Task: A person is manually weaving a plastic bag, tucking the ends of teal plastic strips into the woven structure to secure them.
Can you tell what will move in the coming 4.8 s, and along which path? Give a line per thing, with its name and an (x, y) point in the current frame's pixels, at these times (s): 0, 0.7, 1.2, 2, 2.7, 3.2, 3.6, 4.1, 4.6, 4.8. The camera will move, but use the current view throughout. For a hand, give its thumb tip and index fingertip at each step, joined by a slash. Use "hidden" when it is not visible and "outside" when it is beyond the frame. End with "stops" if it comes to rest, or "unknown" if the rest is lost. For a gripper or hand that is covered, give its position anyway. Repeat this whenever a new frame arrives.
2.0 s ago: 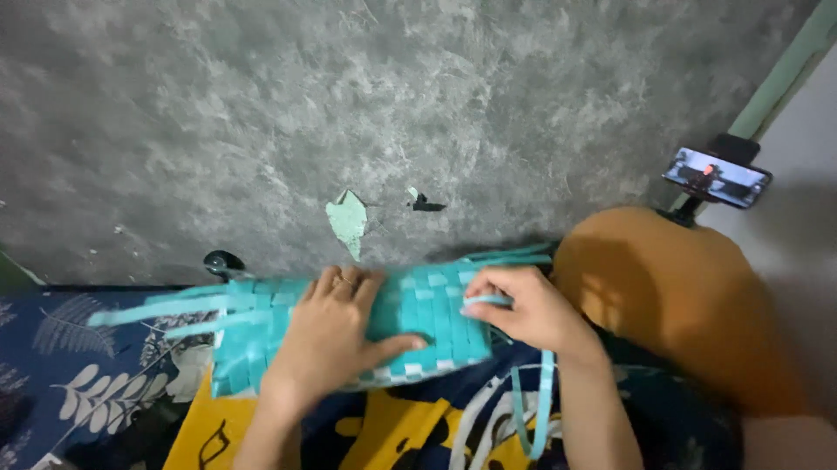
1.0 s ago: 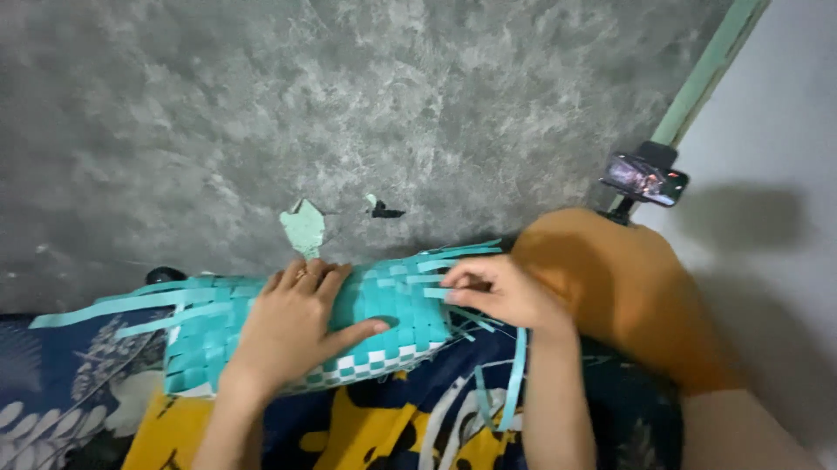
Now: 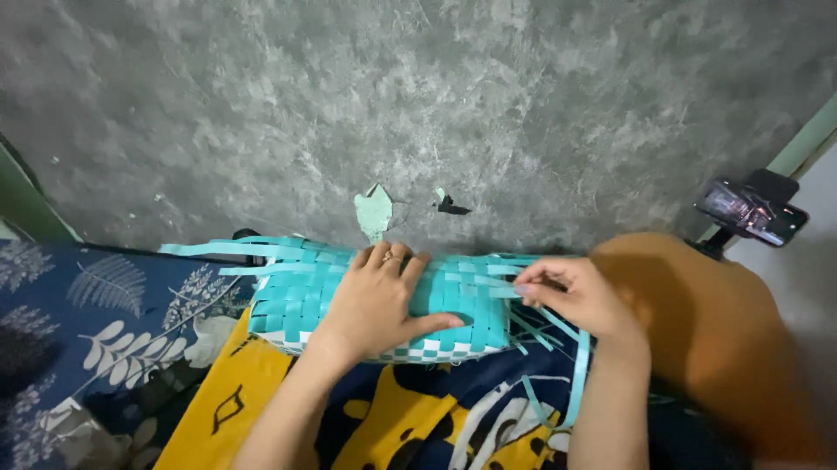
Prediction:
teal and white woven plastic bag: (379, 303) (380, 304) (382, 301) (381, 303) (385, 319) stops
light teal plastic strip: (581, 352) (595, 376) (520, 298) (476, 285) (455, 311) (467, 328) (459, 336) (460, 306) (484, 295) (491, 332)
left hand: (458, 324)/(422, 258) (460, 326)/(424, 258) (459, 319)/(423, 254) (463, 318)/(423, 256) (450, 382)/(414, 284) (452, 389)/(433, 270) (452, 394)/(436, 272) (453, 382)/(430, 267) (452, 382)/(429, 269) (444, 379)/(427, 271)
right hand: (520, 289)/(513, 288) (524, 300)/(510, 294) (526, 302)/(531, 313) (485, 292)/(489, 288) (465, 317)/(470, 314) (452, 343)/(459, 333) (452, 341)/(470, 337) (450, 316)/(455, 311) (454, 317)/(450, 279) (459, 351)/(448, 334)

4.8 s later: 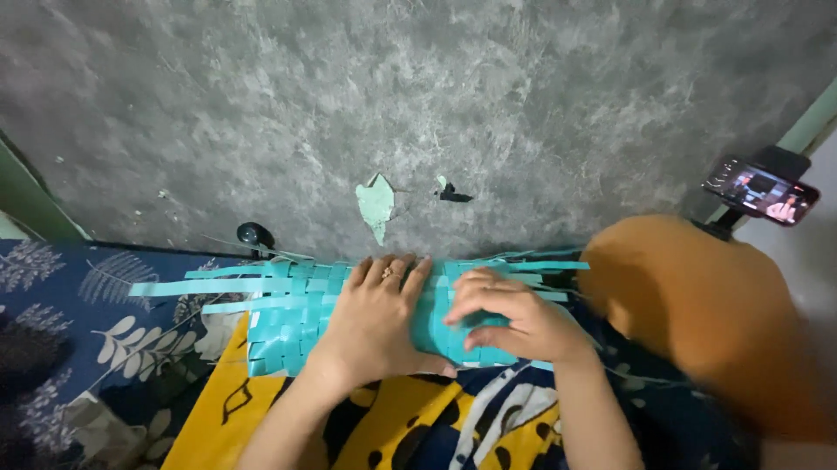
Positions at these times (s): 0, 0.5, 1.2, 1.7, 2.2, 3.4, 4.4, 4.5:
teal and white woven plastic bag: (387, 316) (382, 310) (383, 320) (378, 304) (384, 308) (390, 305) stops
light teal plastic strip: (490, 321) (472, 317) (485, 284) (488, 275) (479, 299) (487, 282) stops
left hand: (445, 370)/(426, 262) (446, 364)/(432, 261) (452, 353)/(414, 298) (441, 318)/(417, 266) (447, 323)/(416, 288) (465, 332)/(418, 266) (468, 329)/(421, 253) (470, 327)/(421, 253)
right hand: (458, 342)/(447, 324) (476, 310)/(481, 333) (495, 294)/(503, 301) (499, 281)/(501, 289) (489, 299)/(494, 306) (484, 280)/(495, 285) (484, 275)/(495, 285) (477, 275)/(490, 283)

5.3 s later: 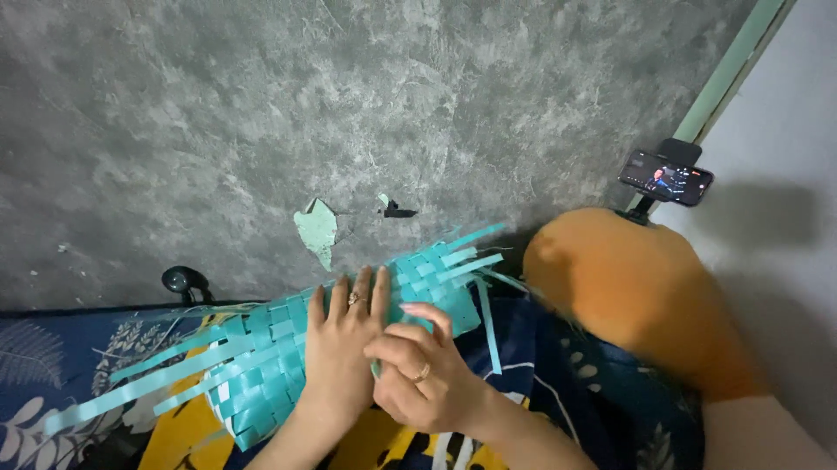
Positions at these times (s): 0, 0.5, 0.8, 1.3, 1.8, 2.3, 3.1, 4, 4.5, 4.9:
teal and white woven plastic bag: (345, 337) (340, 333) (341, 338) (343, 338) (344, 326) (349, 328) (340, 329) (323, 344) (342, 332) (315, 331)
light teal plastic strip: (487, 320) (424, 302) (418, 304) (414, 304) (419, 295) (423, 298) (413, 291) (327, 311) (298, 278) (292, 276)
left hand: (376, 314)/(381, 270) (412, 345)/(356, 280) (407, 344)/(360, 301) (417, 352)/(370, 293) (408, 347)/(370, 280) (416, 345)/(374, 276) (409, 335)/(371, 278) (284, 293)/(291, 330) (226, 279)/(244, 267) (228, 272)/(254, 277)
right hand: (383, 366)/(392, 376) (436, 291)/(429, 297) (426, 307)/(429, 306) (407, 307)/(406, 309) (424, 286)/(436, 291) (427, 294)/(442, 303) (399, 286)/(410, 294) (361, 318)/(365, 280) (449, 393)/(440, 352) (555, 292)/(555, 297)

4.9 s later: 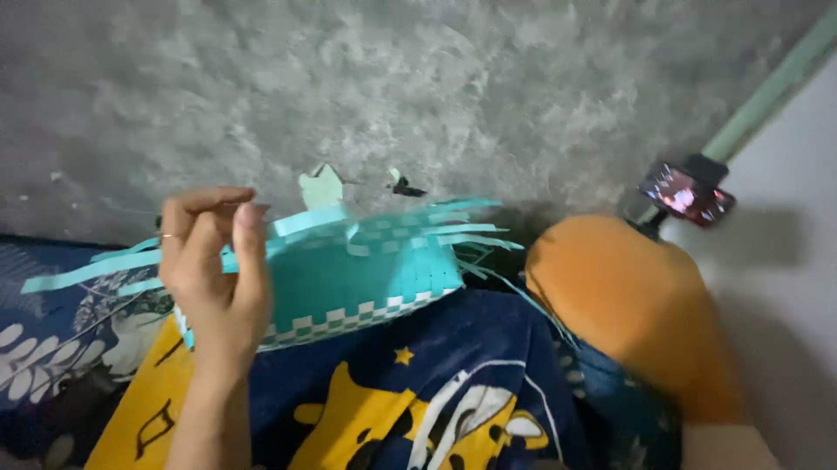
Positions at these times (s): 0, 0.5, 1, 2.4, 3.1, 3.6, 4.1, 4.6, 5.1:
teal and white woven plastic bag: (324, 282) (343, 262) (341, 260) (331, 257) (341, 255) (333, 255) (338, 289) (383, 284) (384, 276)
light teal plastic strip: (307, 222) (330, 213) (326, 220) (329, 207) (359, 217) (364, 252) (351, 271) (378, 236) (368, 226)
left hand: (243, 205)/(267, 217) (263, 213)/(278, 210) (260, 217)/(264, 234) (265, 232)/(264, 247) (332, 261)/(324, 281) (343, 313)/(355, 315) (321, 303)/(324, 306) (340, 304)/(337, 310) (324, 279)/(327, 283)
right hand: (573, 280)/(572, 285) (603, 283)/(597, 294) (507, 325)/(503, 335) (618, 277)/(618, 302) (587, 313)/(582, 261) (426, 301)/(420, 207) (434, 329)/(422, 220) (503, 310)/(516, 220) (583, 259)/(552, 254)

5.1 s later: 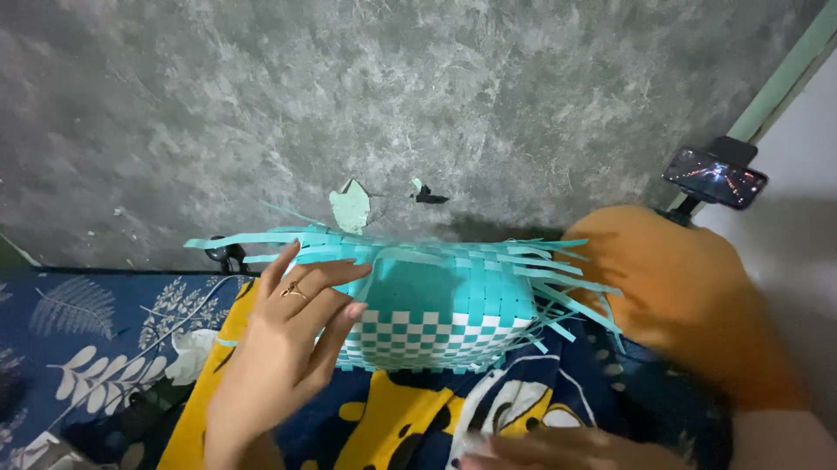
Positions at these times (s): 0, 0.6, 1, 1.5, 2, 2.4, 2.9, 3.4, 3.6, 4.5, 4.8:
light teal plastic strip: (392, 255) (398, 249) (398, 250) (402, 249) (402, 251) (406, 250) (409, 250) (408, 249) (408, 250) (369, 245) (372, 240)
left hand: (356, 307)/(359, 310) (352, 301)/(350, 313) (357, 302)/(357, 311) (357, 304)/(358, 312) (364, 303)/(362, 312) (364, 304)/(364, 310) (370, 305)/(368, 314) (366, 303)/(360, 315) (366, 303)/(359, 315) (297, 227)/(313, 255) (297, 203)/(315, 242)
right hand: (604, 270)/(573, 266) (588, 268)/(561, 245) (578, 264)/(560, 245) (587, 257)/(585, 264) (574, 259)/(572, 262) (607, 261)/(580, 247) (593, 258)/(604, 271) (596, 262)/(588, 242) (595, 251)/(584, 242) (527, 332)/(537, 238) (526, 330)/(520, 219)

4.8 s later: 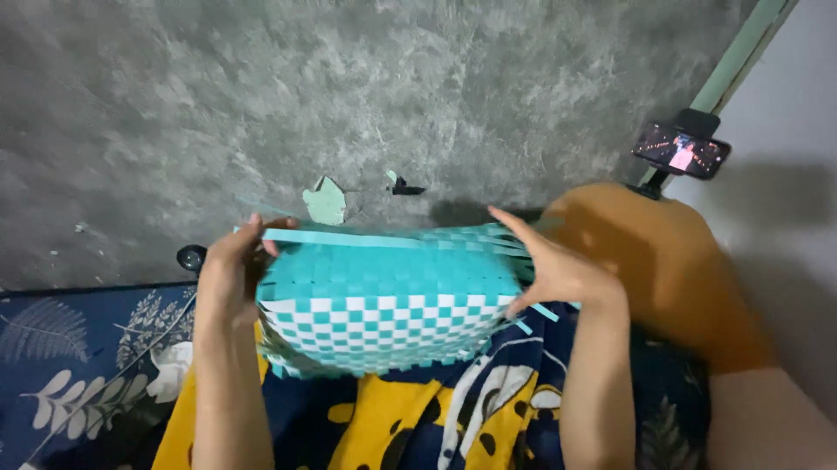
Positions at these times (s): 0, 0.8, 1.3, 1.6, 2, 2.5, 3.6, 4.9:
teal and white woven plastic bag: (390, 298) (410, 294) (403, 297) (410, 312) (418, 323) (423, 336) (414, 330) (415, 312)
light teal plastic strip: (340, 239) (402, 278) (481, 247) (476, 273) (492, 298) (495, 316) (476, 299) (414, 303)
left hand: (256, 206)/(280, 245) (376, 328)/(389, 341) (422, 330)/(376, 258) (438, 371)/(384, 276) (442, 392)/(397, 284) (443, 407)/(408, 293) (437, 394)/(405, 283) (434, 370)/(395, 271)
right hand: (502, 316)/(489, 206) (420, 325)/(397, 292) (503, 259)/(500, 280) (485, 271)/(516, 299) (501, 293)/(541, 317) (502, 304)/(547, 320) (466, 294)/(513, 305) (397, 324)/(431, 300)

